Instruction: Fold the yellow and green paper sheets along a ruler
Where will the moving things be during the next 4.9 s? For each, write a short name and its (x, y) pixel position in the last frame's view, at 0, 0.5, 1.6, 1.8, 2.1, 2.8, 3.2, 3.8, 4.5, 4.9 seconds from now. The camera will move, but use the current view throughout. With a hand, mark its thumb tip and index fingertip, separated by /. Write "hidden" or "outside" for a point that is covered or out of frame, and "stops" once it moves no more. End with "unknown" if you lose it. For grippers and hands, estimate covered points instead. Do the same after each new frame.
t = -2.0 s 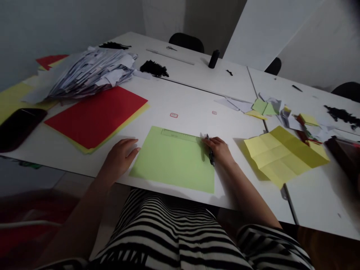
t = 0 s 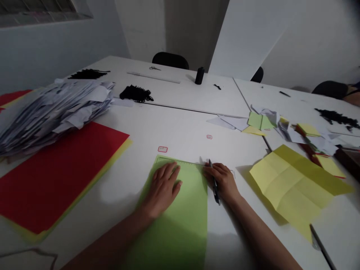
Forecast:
black pen: (214, 184) (213, 185) (214, 184) (214, 185) (213, 184) (214, 183) (214, 183) (214, 182) (237, 161) (206, 147)
right hand: (207, 174)/(203, 169) (206, 176)/(202, 171) (206, 176)/(200, 170) (207, 176)/(201, 171) (206, 176)/(200, 170) (206, 175)/(201, 170) (206, 175)/(201, 169) (206, 174)/(202, 168) (219, 155)/(215, 152) (190, 148)/(190, 149)

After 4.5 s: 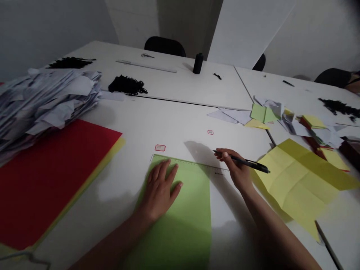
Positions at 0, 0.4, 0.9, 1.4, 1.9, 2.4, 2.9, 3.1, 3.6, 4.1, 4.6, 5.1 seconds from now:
light green paper sheet: (175, 211) (175, 210) (175, 211) (175, 211) (175, 211) (175, 211) (175, 211) (174, 211) (173, 208) (173, 204) stops
clear plastic ruler: (193, 167) (192, 166) (192, 166) (192, 166) (192, 166) (193, 166) (193, 167) (192, 166) (221, 170) (225, 171) stops
black pen: (243, 161) (208, 145) (199, 151) (196, 153) (195, 153) (195, 154) (212, 162) (200, 180) (235, 183) (234, 182) stops
right hand: (223, 154)/(217, 150) (190, 147)/(190, 148) (181, 155)/(185, 155) (180, 157)/(183, 158) (180, 157)/(183, 158) (179, 157)/(183, 158) (196, 155)/(190, 150) (192, 172)/(184, 169) (225, 177)/(218, 172) (224, 175)/(219, 170) (224, 174)/(221, 167) (224, 173)/(221, 165)

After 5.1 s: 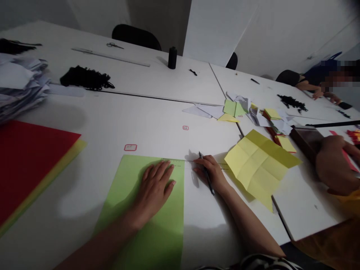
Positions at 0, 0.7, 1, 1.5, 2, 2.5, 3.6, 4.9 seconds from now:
black pen: (206, 174) (207, 174) (206, 174) (207, 174) (206, 174) (207, 174) (207, 174) (180, 147)
right hand: (197, 169)/(194, 162) (197, 169)/(194, 162) (197, 169)/(195, 162) (197, 169)/(194, 162) (197, 169)/(194, 162) (197, 169)/(194, 162) (197, 169)/(194, 162) (164, 153)/(170, 154)

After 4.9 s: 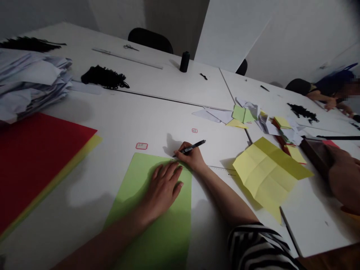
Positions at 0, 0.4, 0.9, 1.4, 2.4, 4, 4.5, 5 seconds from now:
light green paper sheet: (153, 205) (153, 205) (153, 205) (152, 208) (146, 229) (139, 226) (139, 226) (143, 208)
clear plastic ruler: (207, 170) (207, 169) (207, 169) (207, 170) (203, 163) (170, 209) (170, 209) (171, 202)
black pen: (191, 148) (190, 150) (190, 150) (197, 147) (215, 179) (226, 220) (236, 253) (221, 206)
left hand: (180, 181)/(183, 169) (181, 181)/(183, 169) (180, 181)/(182, 169) (180, 181)/(183, 169) (148, 179)/(148, 164) unknown
right hand: (174, 153)/(180, 154) (175, 154)/(180, 156) (175, 154)/(180, 156) (181, 148)/(183, 149) (212, 171)/(205, 166) (221, 205)/(212, 196) (232, 234)/(224, 219) (220, 193)/(209, 186)

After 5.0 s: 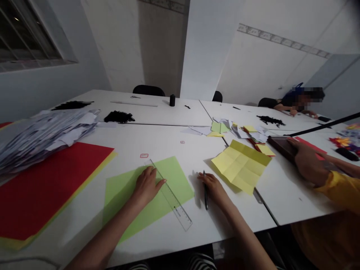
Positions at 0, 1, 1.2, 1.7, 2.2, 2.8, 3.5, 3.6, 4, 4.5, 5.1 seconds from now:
light green paper sheet: (147, 194) (155, 187) stops
clear plastic ruler: (167, 191) (175, 188) (175, 189) (175, 189) (175, 190) (177, 188) stops
black pen: (205, 191) hidden hidden (199, 161) stops
left hand: (162, 180)/(156, 173) (173, 178)/(172, 167) (173, 181)/(172, 168) stops
right hand: (205, 182)/(196, 179) (189, 166)/(189, 158) (188, 163)/(187, 157) (187, 167)/(185, 160) stops

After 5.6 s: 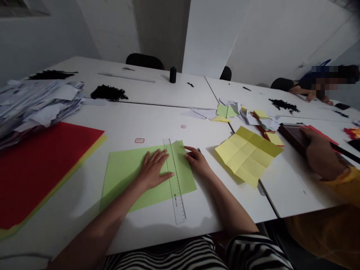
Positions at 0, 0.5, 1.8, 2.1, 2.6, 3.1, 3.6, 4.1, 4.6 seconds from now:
light green paper sheet: (148, 175) (149, 175) (143, 177) stops
clear plastic ruler: (173, 178) (173, 178) (174, 189) (174, 191) (176, 198) (176, 198) (173, 182) (171, 184) (171, 184)
left hand: (173, 173)/(169, 156) (172, 173)/(170, 156) (170, 174)/(168, 158) (168, 174)/(168, 157) (163, 173)/(168, 157) (165, 173)/(168, 158) (170, 174)/(168, 158) (166, 175)/(168, 160) (166, 175)/(168, 159)
right hand: (185, 156)/(184, 148) (187, 157)/(185, 145) (178, 166)/(171, 156) (178, 167)/(171, 158) (184, 183)/(174, 175) (189, 205)/(178, 196) (181, 178)/(178, 179) (175, 155)/(172, 157) (173, 145)/(170, 146)

